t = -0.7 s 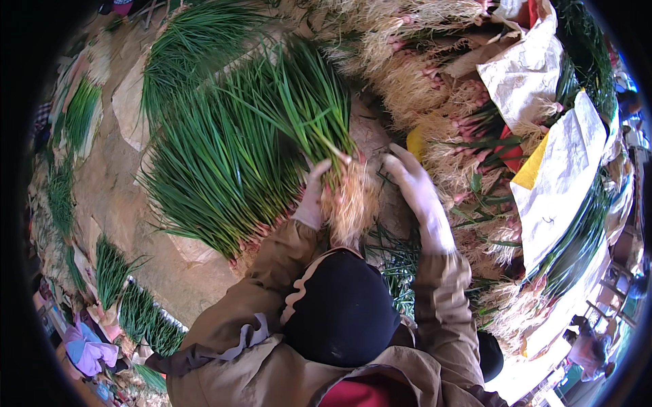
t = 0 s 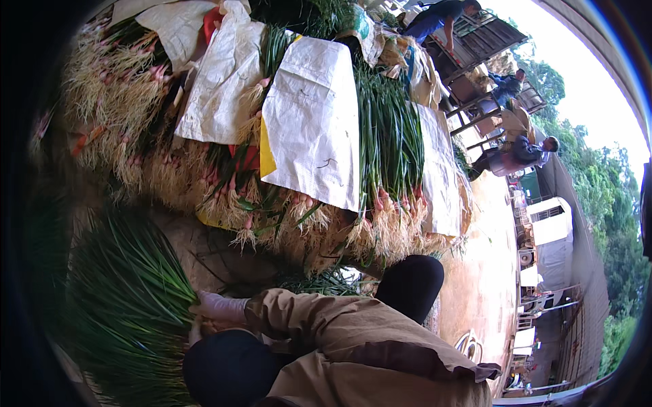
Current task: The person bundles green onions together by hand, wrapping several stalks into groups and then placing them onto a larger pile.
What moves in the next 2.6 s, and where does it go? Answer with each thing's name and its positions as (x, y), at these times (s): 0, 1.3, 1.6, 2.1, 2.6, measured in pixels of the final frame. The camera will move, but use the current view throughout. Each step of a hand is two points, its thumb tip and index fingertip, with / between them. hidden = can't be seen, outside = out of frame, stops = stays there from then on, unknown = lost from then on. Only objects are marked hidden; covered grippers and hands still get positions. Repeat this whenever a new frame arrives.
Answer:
bunch of green onions: (151, 280) (144, 352) (145, 356) (148, 361) (141, 353)
left hand: (161, 308)/(166, 300) (177, 388)/(178, 385) (181, 394)/(173, 389) (189, 398)/(167, 401) outside
right hand: (184, 310)/(187, 294) (169, 368)/(176, 356) (155, 363)/(162, 347) (180, 386)/(182, 377) (124, 316)/(131, 305)

